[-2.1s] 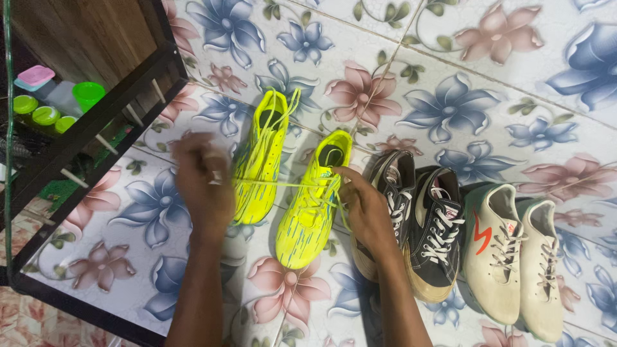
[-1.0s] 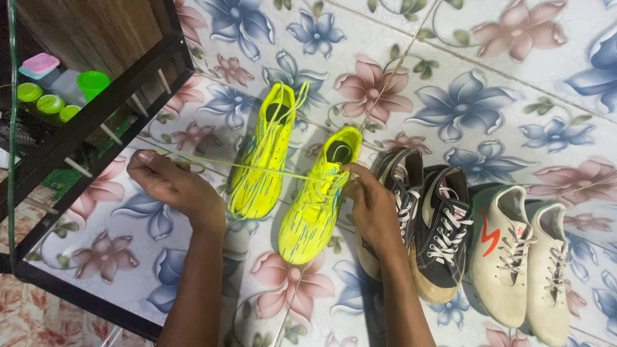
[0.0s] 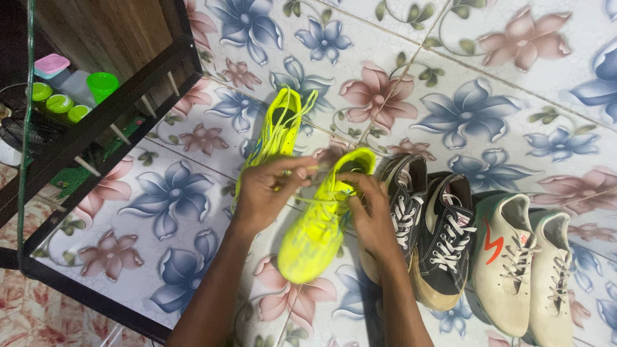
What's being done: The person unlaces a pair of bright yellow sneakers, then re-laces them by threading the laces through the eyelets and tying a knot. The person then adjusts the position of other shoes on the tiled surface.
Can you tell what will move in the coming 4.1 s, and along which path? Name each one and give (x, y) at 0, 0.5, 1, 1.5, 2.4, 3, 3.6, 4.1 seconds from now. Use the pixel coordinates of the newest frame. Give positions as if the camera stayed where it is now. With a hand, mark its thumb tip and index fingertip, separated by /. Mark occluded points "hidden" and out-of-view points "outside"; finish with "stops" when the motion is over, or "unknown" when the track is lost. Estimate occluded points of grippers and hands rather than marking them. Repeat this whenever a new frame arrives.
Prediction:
neon yellow sneaker: (322, 216) (332, 227) (332, 226) (330, 222) (328, 222) (331, 221) (330, 218) (335, 220)
neon yellow shoelace: (313, 196) (325, 207) (326, 197) (323, 200) (322, 199) (331, 201) (428, 201) (351, 195)
left hand: (305, 175)/(310, 163) (314, 192)/(318, 182) (318, 190)/(323, 174) (319, 190)/(318, 184) (322, 188)/(320, 180) (318, 195)/(331, 171) (313, 188)/(322, 173) (323, 199)/(333, 178)
right hand: (350, 201)/(340, 178) (343, 194)/(341, 185) (340, 195)/(340, 182) (340, 194)/(342, 178) (340, 194)/(341, 178) (347, 183)/(346, 177) outside (400, 183)/(399, 170)

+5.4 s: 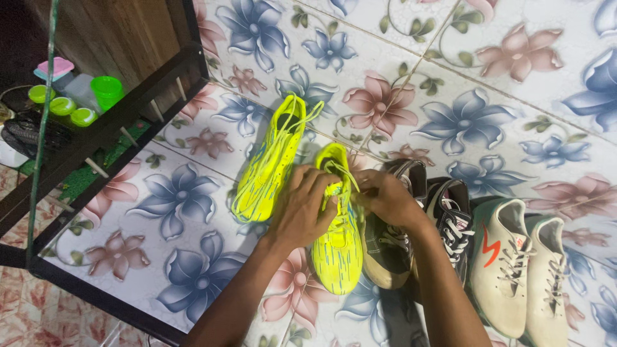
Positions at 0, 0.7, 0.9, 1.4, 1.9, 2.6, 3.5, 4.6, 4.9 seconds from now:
neon yellow sneaker: (336, 222) (334, 226) (333, 225) (331, 227) (329, 214) (334, 188) stops
neon yellow sneaker: (270, 160) (270, 160) (270, 160) (270, 160) (270, 160) (294, 171) stops
neon yellow shoelace: (344, 186) (335, 209) (336, 208) (337, 211) (333, 185) stops
neon yellow shoelace: (275, 149) (275, 149) (275, 149) (275, 149) (275, 149) (292, 174) (276, 190) (330, 285) (353, 301)
left hand: (335, 199)/(334, 178) (334, 194)/(327, 185) (332, 193)/(327, 185) (336, 195)/(332, 188) (323, 185)/(322, 170) (303, 193)/(274, 163) (256, 152)/(253, 146) (257, 146)/(267, 143) (238, 142)/(252, 141)
right hand: (356, 198)/(355, 191) (328, 167)/(338, 174) (334, 159)/(345, 179) (338, 158)/(339, 167) (295, 272)/(326, 218) (283, 233)/(293, 208) (282, 247)/(277, 233) (373, 317)/(382, 301) (278, 295)/(275, 278)

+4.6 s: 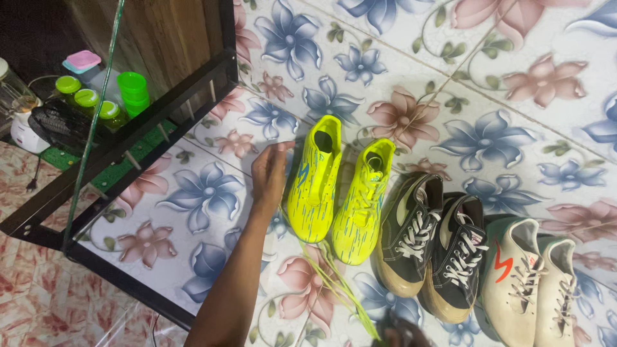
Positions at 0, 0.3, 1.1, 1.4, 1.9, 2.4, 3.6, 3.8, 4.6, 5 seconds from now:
neon yellow shoelace: (342, 287) (371, 302) (324, 275) (343, 278) (342, 274) (339, 274) (387, 310) stops
left hand: (284, 149)/(292, 146) (266, 144)/(278, 144) (307, 184)/(308, 177) (316, 197)/(320, 190) (320, 200)/(324, 191) (320, 199)/(320, 190) (317, 187)/(311, 173) (321, 181)/(309, 172) (306, 192)/(308, 183) (304, 194)/(311, 185)
right hand: (382, 321)/(391, 306) (299, 292)/(296, 275) (325, 228)/(323, 215) (356, 195)/(354, 191) (337, 203)/(335, 193) (325, 198)/(325, 190) (320, 201)/(324, 193) (319, 202)/(324, 192) (319, 198)/(320, 191) (316, 197)/(318, 191)

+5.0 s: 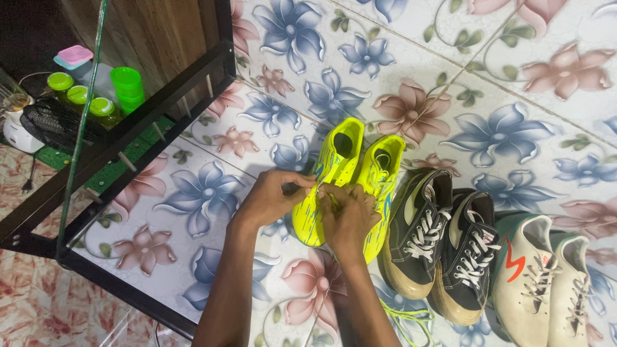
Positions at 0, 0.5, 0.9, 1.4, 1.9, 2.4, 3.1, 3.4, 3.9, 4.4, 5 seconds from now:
neon yellow sneaker: (329, 177) (330, 177) (323, 175) (322, 175) (323, 181) (323, 181) (299, 164) (309, 171) (327, 185) stops
neon yellow shoelace: (399, 315) (400, 315) (294, 174) (314, 186) (345, 269) (323, 237) (315, 201) (327, 205) (293, 176) (267, 182) (302, 196)
left hand: (306, 193)/(313, 183) (311, 188)/(309, 185) (267, 151)/(263, 146) (300, 182)/(299, 175) (305, 191)/(301, 188) (302, 186)/(299, 183) (263, 150)/(261, 150) (302, 174)/(297, 156) (263, 151)/(268, 160) (179, 162)/(190, 153) (303, 193)/(299, 189)
right hand: (319, 196)/(321, 190) (318, 198)/(321, 190) (292, 224)/(320, 183) (307, 219)/(332, 180) (373, 291)/(374, 270) (319, 269)/(324, 262) (299, 255)/(296, 230) (284, 254)/(281, 233) (298, 250)/(292, 221) stops

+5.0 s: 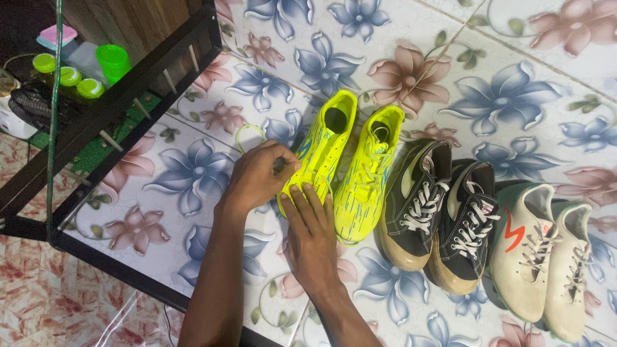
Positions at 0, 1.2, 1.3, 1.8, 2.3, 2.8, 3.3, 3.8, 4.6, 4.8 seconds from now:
neon yellow sneaker: (319, 155) (306, 156) (306, 156) (306, 156) (306, 156) (303, 162) (303, 149) stops
neon yellow shoelace: (296, 170) (301, 170) (303, 171) (323, 234) (330, 269) (333, 271) (334, 231) (331, 229) (337, 230) (343, 239)
left hand: (296, 167)/(292, 163) (234, 135)/(239, 117) (244, 137)/(253, 125) (228, 137)/(231, 123) (255, 228)/(259, 201) (278, 177)/(274, 170) (248, 162)/(246, 160) (219, 167)/(222, 166) (248, 164)/(246, 152) (243, 163)/(231, 147)
right hand: (294, 228)/(284, 196) (325, 259)/(325, 241) (320, 272)/(321, 258) (374, 339)/(375, 325) (356, 334)/(357, 312) (283, 240)/(280, 214) (285, 233)/(282, 208) (282, 230)/(282, 207) (283, 229)/(283, 206) (285, 232)/(291, 206)

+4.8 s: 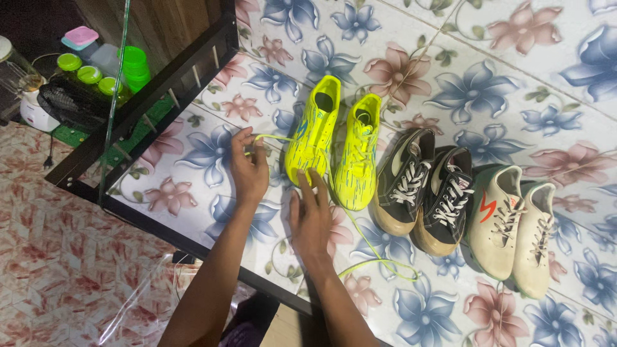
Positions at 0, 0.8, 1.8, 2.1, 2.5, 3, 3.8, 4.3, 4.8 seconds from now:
neon yellow shoelace: (343, 208) (332, 186) (319, 162) (317, 161) (317, 158) (299, 121) (308, 136) (274, 126) (310, 135)
left hand: (261, 143)/(251, 130) (283, 168)/(282, 144) (316, 141)/(321, 133) (319, 138)/(321, 132) (318, 130)/(318, 127) (272, 106)/(274, 105) (299, 137)/(296, 133) (200, 103)/(202, 106) (303, 129)/(299, 119)
right hand: (296, 197)/(301, 175) (287, 185)/(286, 175) (333, 134)/(337, 128) (331, 136)/(335, 133) (326, 131)/(330, 120) (315, 152)/(320, 129) (304, 158)/(326, 134) stops

